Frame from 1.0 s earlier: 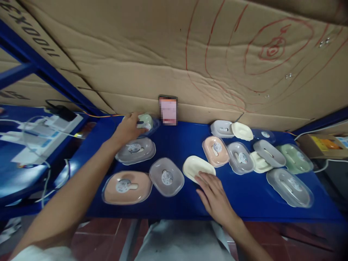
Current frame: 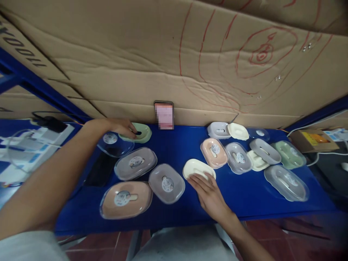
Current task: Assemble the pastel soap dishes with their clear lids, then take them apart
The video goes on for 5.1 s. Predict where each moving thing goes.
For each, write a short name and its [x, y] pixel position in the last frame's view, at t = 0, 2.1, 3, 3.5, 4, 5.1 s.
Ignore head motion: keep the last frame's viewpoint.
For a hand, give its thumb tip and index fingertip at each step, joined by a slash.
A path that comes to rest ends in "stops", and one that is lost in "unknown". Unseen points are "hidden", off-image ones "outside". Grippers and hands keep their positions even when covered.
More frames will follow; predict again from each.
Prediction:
green slotted soap dish: [137, 133] hidden [189, 177] [199, 173] [197, 176] [184, 178]
clear lid with sticker: [115, 144] hidden [165, 190] [153, 167] [158, 169] [182, 177]
cream drip tray: [198, 171] [174, 179] hidden hidden hidden hidden
right hand: [199, 189]/[185, 178] [178, 181]/[170, 182] [204, 189]/[197, 177] [211, 189]/[207, 177] [209, 190]/[201, 179] [199, 189]/[189, 177]

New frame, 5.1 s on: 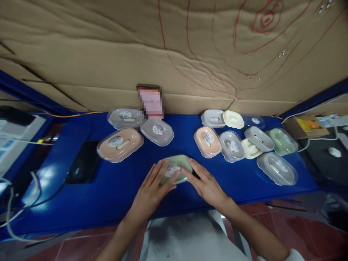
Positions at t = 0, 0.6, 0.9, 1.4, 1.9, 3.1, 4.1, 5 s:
green slotted soap dish: [176, 170] [139, 160] stops
clear lid with sticker: [174, 169] [137, 159] stops
lavender slotted soap dish: [213, 118] [211, 118] [184, 156] [173, 169] [170, 166] [183, 157] [186, 181] [187, 182]
cream drip tray: [233, 119] [233, 119] [233, 119] [226, 118] [209, 155] [193, 180] hidden hidden
clear lid with sticker: hidden hidden [207, 123] [207, 123] [207, 123] [223, 185] [221, 178] [189, 181]
left hand: [171, 183]/[180, 172] [178, 182]/[188, 173] [182, 180]/[185, 169] [168, 187]/[173, 176] [169, 181]/[174, 171] [177, 178]/[184, 166] [175, 195]/[178, 181] [178, 194]/[179, 174]
right hand: [192, 179]/[180, 169] [217, 123]/[217, 122] [200, 165]/[192, 162] [225, 124]/[225, 125] [213, 167]/[205, 162] [227, 198]/[226, 180] [221, 192]/[220, 173] [192, 198]/[179, 187]

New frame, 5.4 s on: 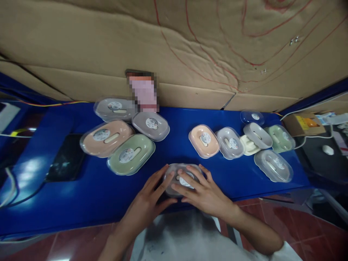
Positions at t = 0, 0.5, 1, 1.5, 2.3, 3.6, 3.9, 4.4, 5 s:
lavender slotted soap dish: [183, 181] [183, 176] [183, 174] [184, 143] [188, 129] [186, 118] stops
clear lid with sticker: [184, 179] [184, 175] [185, 172] [184, 140] [189, 126] [187, 116] stops
lavender slotted soap dish: [230, 143] [230, 143] [230, 143] [234, 141] [227, 145] [227, 145] [204, 152] stops
clear lid with sticker: [232, 143] [232, 143] [232, 143] [236, 140] [227, 143] [227, 143] [204, 149] [206, 148] [204, 146]
cream drip tray: [249, 146] [249, 146] [249, 146] [249, 146] [251, 144] [213, 176] [193, 178] [169, 166] [166, 164]
left hand: [172, 195]/[174, 173] [174, 191]/[175, 170] [174, 190]/[175, 170] [186, 157]/[172, 145] [181, 146]/[194, 137] [198, 192]/[202, 179] [183, 188]/[186, 181] [161, 182]/[165, 178] [183, 173]/[187, 161]
right hand: [183, 198]/[172, 185] [189, 187]/[175, 183] [190, 186]/[181, 174] [213, 161]/[218, 145] [238, 153]/[241, 141] [213, 195]/[202, 186] [225, 160]/[221, 147] [218, 154]/[214, 141] [213, 163]/[212, 149]

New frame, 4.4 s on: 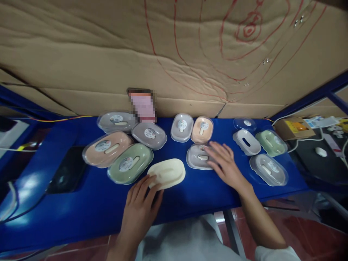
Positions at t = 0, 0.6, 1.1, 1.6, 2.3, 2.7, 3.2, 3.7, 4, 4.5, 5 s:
lavender slotted soap dish: [201, 157] [199, 158] [201, 166] [201, 154] [187, 154] [197, 155] [192, 192] [172, 192] [184, 187] [183, 189] [187, 191]
clear lid with sticker: [202, 154] [200, 152] [224, 146] [224, 146] [224, 146] [224, 146] [224, 146] [224, 146] [212, 169] [183, 186] [187, 188]
cream drip tray: hidden hidden hidden [198, 179] [198, 179] [184, 185] [167, 193] hidden hidden hidden hidden
cream drip tray: [166, 173] [164, 171] [160, 174] [159, 179] [163, 179] [185, 186] [176, 157] stops
left hand: [159, 190]/[162, 186] [180, 180]/[184, 168] [191, 183]/[196, 168] [165, 192]/[168, 185] [170, 192]/[173, 186] [189, 201]/[194, 194] [179, 215]/[179, 208] [166, 207]/[172, 194] [179, 204]/[185, 188] [178, 206]/[177, 181] [181, 211]/[182, 186]
right hand: [213, 160]/[208, 147] [209, 169]/[207, 155] [206, 177]/[202, 165] [211, 170]/[203, 160] [208, 181]/[201, 171] [209, 169]/[205, 164] [209, 210]/[204, 206] [204, 177]/[201, 164] [214, 180]/[218, 159] [190, 205]/[180, 196] [195, 208]/[184, 201]

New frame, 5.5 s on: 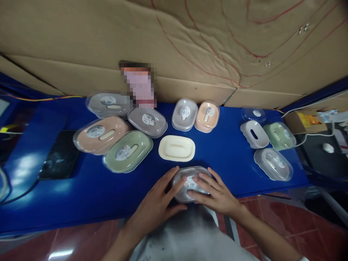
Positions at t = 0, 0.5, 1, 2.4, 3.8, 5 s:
lavender slotted soap dish: [184, 115] [184, 115] [184, 115] [184, 115] [184, 115] [187, 147]
clear lid with sticker: [185, 112] [185, 112] [185, 112] [185, 112] [185, 112] [187, 145]
lavender slotted soap dish: [192, 184] [228, 117] stops
clear lid with sticker: [192, 182] [230, 115] stops
cream drip tray: [177, 149] [177, 149] [187, 175] hidden hidden hidden
lavender slotted soap dish: [254, 134] [254, 131] [201, 160] [181, 168] [208, 168] [248, 138]
clear lid with sticker: [253, 115] [253, 115] [253, 115] [242, 137] [210, 166] [250, 137]
left hand: [183, 201]/[185, 177] [177, 175]/[183, 161] [179, 184]/[185, 171] [173, 183]/[177, 172] [184, 181]/[191, 156] [184, 162]/[190, 148]
right hand: [199, 195]/[190, 192] [247, 141]/[256, 128] [211, 175]/[203, 167] [230, 139]/[238, 127] [205, 181]/[200, 170] [195, 156]/[194, 134]

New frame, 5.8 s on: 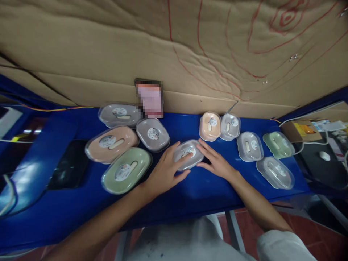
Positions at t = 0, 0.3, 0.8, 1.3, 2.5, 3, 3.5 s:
green slotted soap dish: [127, 171] [127, 171] [127, 171] [127, 171] [135, 174] [148, 181] [148, 182]
mauve soap dish with lid: [153, 134] [153, 134] [153, 134] [153, 134] [160, 141] [174, 134] [202, 121]
lavender slotted soap dish: [188, 155] [189, 155] [191, 159] [194, 151] [198, 158] stops
clear lid with sticker: [188, 153] [189, 153] [194, 139] [186, 129] stops
left hand: [187, 170]/[193, 154] [188, 169]/[189, 151] [189, 176]/[191, 167] [160, 171]/[165, 160] [144, 186]/[145, 180] [148, 194]/[150, 188] [111, 157]/[109, 138]
right hand: [198, 166]/[198, 145] [199, 165]/[199, 146] [205, 157]/[207, 144] [202, 163]/[196, 156] [165, 154]/[154, 144] [173, 150]/[173, 144] unknown

